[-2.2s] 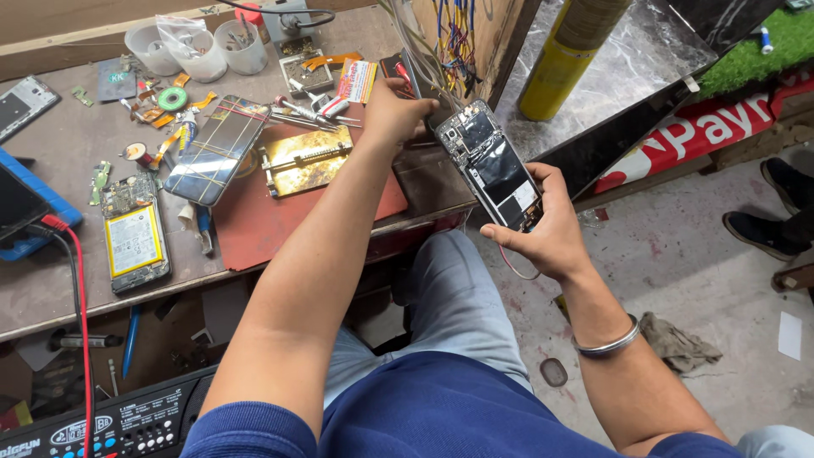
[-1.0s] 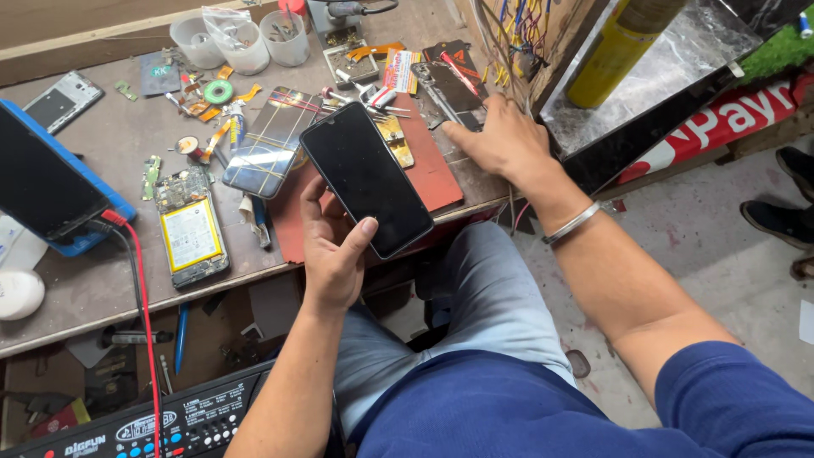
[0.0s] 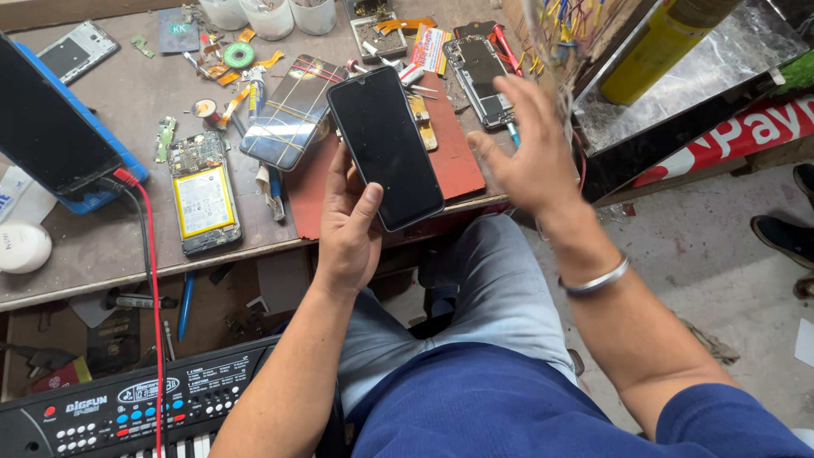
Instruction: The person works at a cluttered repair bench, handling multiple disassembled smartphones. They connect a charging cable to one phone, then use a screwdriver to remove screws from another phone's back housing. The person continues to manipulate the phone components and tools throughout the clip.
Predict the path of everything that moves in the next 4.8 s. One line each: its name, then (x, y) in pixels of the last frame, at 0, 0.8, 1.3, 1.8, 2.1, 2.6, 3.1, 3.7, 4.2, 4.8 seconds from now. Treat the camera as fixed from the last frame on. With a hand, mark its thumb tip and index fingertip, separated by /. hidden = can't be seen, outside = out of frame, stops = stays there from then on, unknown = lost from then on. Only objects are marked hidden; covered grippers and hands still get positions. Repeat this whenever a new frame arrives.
smartphone with gray film and orange ribbon inside: (385, 149) (414, 216) (385, 167) (425, 202) (385, 162) (406, 195) (387, 181) (396, 177) (406, 186) (410, 196)
left hand: (378, 186)/(351, 132) (374, 197)/(415, 165) (350, 198)/(402, 168) (380, 205)/(422, 170) (335, 205)/(351, 155) (358, 199)/(409, 173) (369, 192)/(381, 160) (425, 208)/(363, 152) (437, 227)/(382, 155) (436, 240)/(378, 153)
right hand: (471, 138)/(504, 77) (348, 161)/(388, 43) (346, 342)/(340, 215) (346, 104)/outside (349, 320)/(337, 206) (355, 132)/outside (437, 193)/(442, 213) (450, 197)/(465, 220) (444, 221)/(450, 233) (458, 192)/(442, 211)

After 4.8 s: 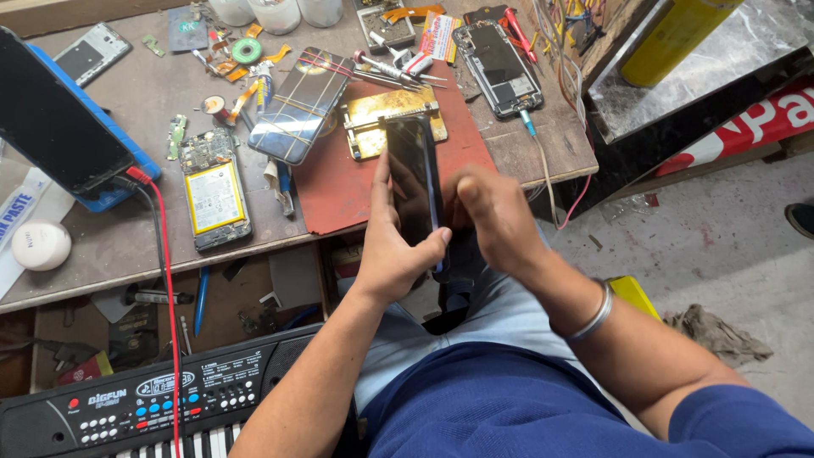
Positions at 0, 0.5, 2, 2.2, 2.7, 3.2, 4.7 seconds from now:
smartphone with gray film and orange ribbon inside: (417, 191) (433, 203) (387, 184) (386, 183) (370, 178) (362, 175) (389, 188)
light blue phone back cover: hidden hidden (445, 170) (445, 167) (447, 163) (465, 136) (426, 102)
left hand: (444, 236)/(383, 148) (453, 252)/(416, 155) (364, 206)/(414, 181) (356, 206)/(409, 177) (341, 203)/(393, 153) (337, 206)/(379, 132) (368, 203)/(402, 194)
right hand: (466, 186)/(450, 206) (444, 118)/(447, 151) (448, 168)/(440, 148) (462, 173)/(452, 142) (469, 169)/(457, 142) (490, 138)/(473, 112) (364, 235)/(382, 111)

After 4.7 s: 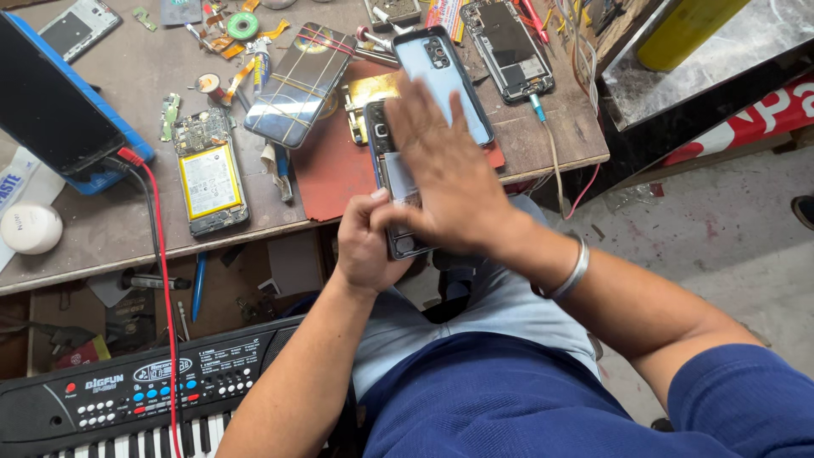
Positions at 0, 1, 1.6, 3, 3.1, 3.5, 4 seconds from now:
smartphone with gray film and orange ribbon inside: (397, 178) (389, 169) (371, 160) (403, 175) (405, 178) (412, 186) (405, 184)
left hand: (376, 193)/(411, 185) (356, 186)/(404, 136) (345, 181)/(391, 127) (374, 180)/(419, 165) (374, 180)/(422, 158) (382, 182)/(439, 161) (380, 168)/(428, 153)
right hand: (371, 228)/(392, 96) (445, 241)/(442, 223) (407, 337)/(382, 276) (411, 172)/(418, 159) (419, 147)/(423, 135) (418, 122)/(415, 110) (422, 173)/(427, 147)

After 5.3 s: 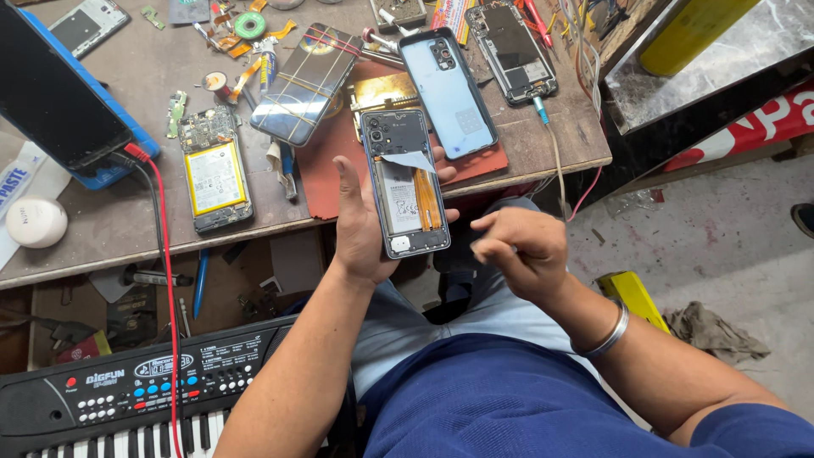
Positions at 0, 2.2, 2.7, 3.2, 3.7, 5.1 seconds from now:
smartphone with gray film and orange ribbon inside: (406, 183) hidden (411, 159) (384, 162) (378, 163) (386, 170)
silver precision screwdriver with pink cap: (383, 42) (383, 42) (383, 42) (383, 42) (377, 33) (481, 111)
left hand: (331, 163)/(421, 139) (515, 422)/(692, 282) (341, 141)/(433, 116) (308, 146)/(395, 114) (308, 145)/(386, 111) (364, 163)/(406, 125)
right hand: (473, 243)/(475, 242) (519, 109)/(522, 98) (511, 105)/(513, 96) (494, 102)/(498, 92) (373, 22)/(369, 16) (484, 107)/(507, 65)

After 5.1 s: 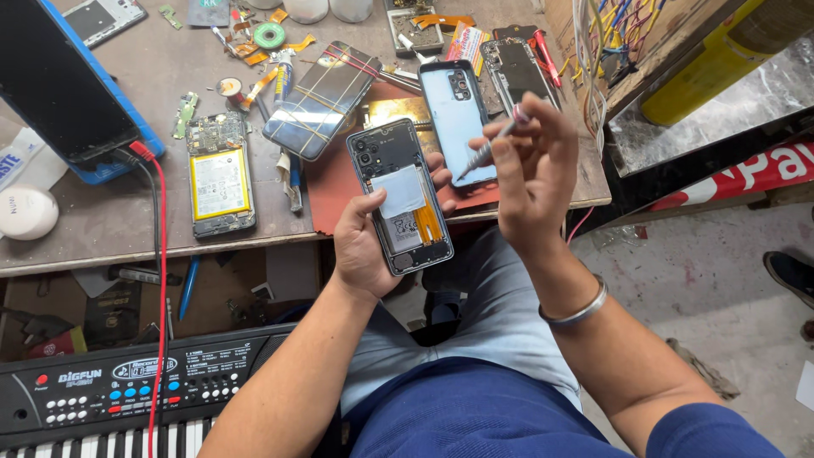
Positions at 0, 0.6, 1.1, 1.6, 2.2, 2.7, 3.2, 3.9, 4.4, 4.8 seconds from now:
silver precision screwdriver with pink cap: (492, 144) (503, 144) (457, 129) (438, 138) (437, 136) (434, 132) (435, 136) (456, 118) (522, 90) (539, 79)
left hand: (380, 188)/(422, 154) (383, 190)/(420, 145) (383, 193)/(428, 168) (386, 188)/(423, 168) (386, 187)/(437, 165) (385, 188)/(433, 160) (384, 185)/(432, 158) (382, 189)/(424, 150) stops
right hand: (501, 145)/(527, 109) (478, 164)/(553, 111) (435, 154)/(507, 88) (410, 153)/(432, 117) (420, 141)/(440, 109) (438, 135)/(445, 95) (430, 140)/(448, 102) (441, 138)/(498, 68) (506, 92)/(507, 81) (527, 75)/(524, 73)

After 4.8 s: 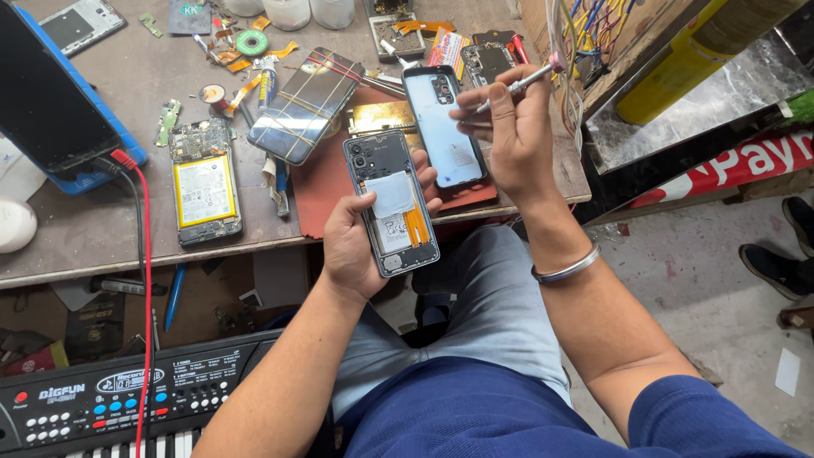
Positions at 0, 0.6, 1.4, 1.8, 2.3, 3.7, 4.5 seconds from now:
silver precision screwdriver with pink cap: (511, 89) (452, 99) (422, 117) (419, 108) (418, 110) (421, 104) (494, 84)
left hand: (370, 194)/(409, 154) (377, 197)/(422, 157) (382, 197)/(416, 173) (382, 196)/(424, 164) (382, 196)/(419, 155) stops
right hand: (498, 88)/(496, 85) (425, 120)/(503, 46) (403, 141)/(428, 82) (405, 121)/(416, 69) (414, 102)/(426, 46) (413, 108)/(429, 43) (466, 107)/(521, 33)

